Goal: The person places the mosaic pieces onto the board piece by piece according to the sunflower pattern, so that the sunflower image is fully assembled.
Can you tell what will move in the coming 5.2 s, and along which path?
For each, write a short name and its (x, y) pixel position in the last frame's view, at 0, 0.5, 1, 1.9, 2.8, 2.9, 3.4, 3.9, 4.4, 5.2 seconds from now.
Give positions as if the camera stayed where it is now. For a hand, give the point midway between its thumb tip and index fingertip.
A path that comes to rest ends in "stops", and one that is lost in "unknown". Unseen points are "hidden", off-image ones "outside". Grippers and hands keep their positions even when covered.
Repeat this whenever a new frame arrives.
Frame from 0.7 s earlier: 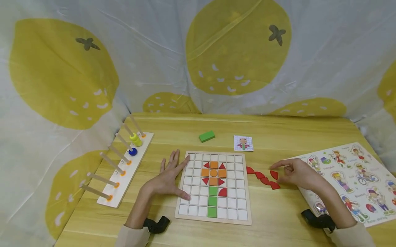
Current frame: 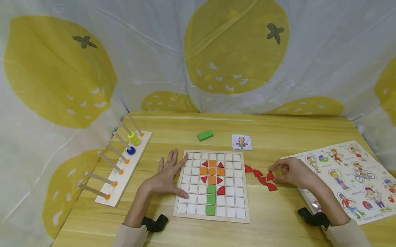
red quarter-circle mosaic piece: (270, 176) (264, 178) (232, 191) stops
right hand: (267, 177) (257, 177) (230, 194) (226, 193) (225, 193) (224, 193) (226, 193) (227, 194) (225, 193) (252, 176)

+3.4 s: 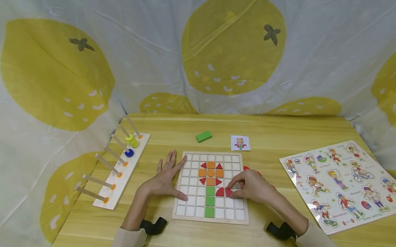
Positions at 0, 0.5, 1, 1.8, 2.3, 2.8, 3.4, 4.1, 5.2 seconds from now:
red quarter-circle mosaic piece: hidden hidden hidden (257, 174) (258, 177) (262, 174) (260, 176) (241, 185) (219, 201)
right hand: (224, 195) (226, 195) (224, 195) (251, 177) (252, 178) (256, 177) (255, 178) (236, 187) (212, 203)

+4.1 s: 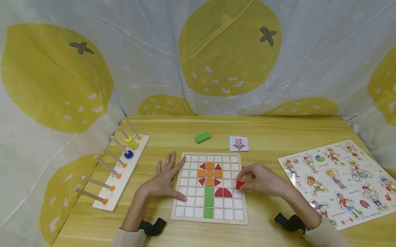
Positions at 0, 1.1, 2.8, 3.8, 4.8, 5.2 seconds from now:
red quarter-circle mosaic piece: (239, 185) (218, 201) stops
red quarter-circle mosaic piece: (261, 187) (261, 187) (257, 181) (258, 180) stops
right hand: (234, 187) (211, 203) (254, 185) (252, 183) (255, 178) (252, 180)

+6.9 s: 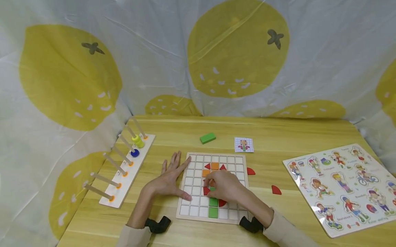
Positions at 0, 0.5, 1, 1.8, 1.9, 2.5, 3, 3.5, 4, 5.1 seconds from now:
red quarter-circle mosaic piece: (251, 172) (251, 172) (251, 172) (251, 172) (251, 171) (250, 170) (254, 171) (258, 172) (258, 172) (196, 192)
right hand: (202, 194) (203, 195) (202, 193) (247, 171) (249, 172) (246, 172) (248, 174) (255, 175) (256, 173) (195, 194)

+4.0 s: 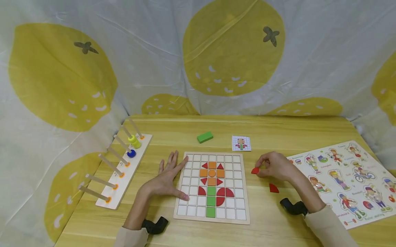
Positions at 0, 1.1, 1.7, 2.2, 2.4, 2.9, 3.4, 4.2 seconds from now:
red quarter-circle mosaic piece: (255, 171) (193, 192) stops
red quarter-circle mosaic piece: (273, 189) (273, 189) (273, 189) (273, 189) (273, 189) (274, 188) (274, 188) (264, 181)
right hand: (253, 172) (192, 194) (191, 193) (191, 193) (191, 193) (222, 177) (269, 186) (259, 185)

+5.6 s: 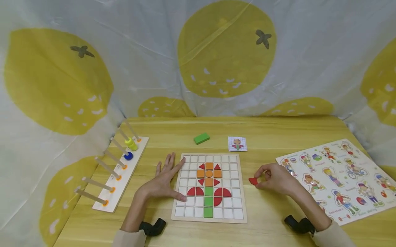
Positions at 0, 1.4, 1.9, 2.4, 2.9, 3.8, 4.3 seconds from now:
red quarter-circle mosaic piece: (253, 181) (198, 199) (196, 199) (196, 199) (199, 200) stops
right hand: (252, 185) (196, 203) (194, 203) (192, 202) (193, 203) (196, 203) (200, 194)

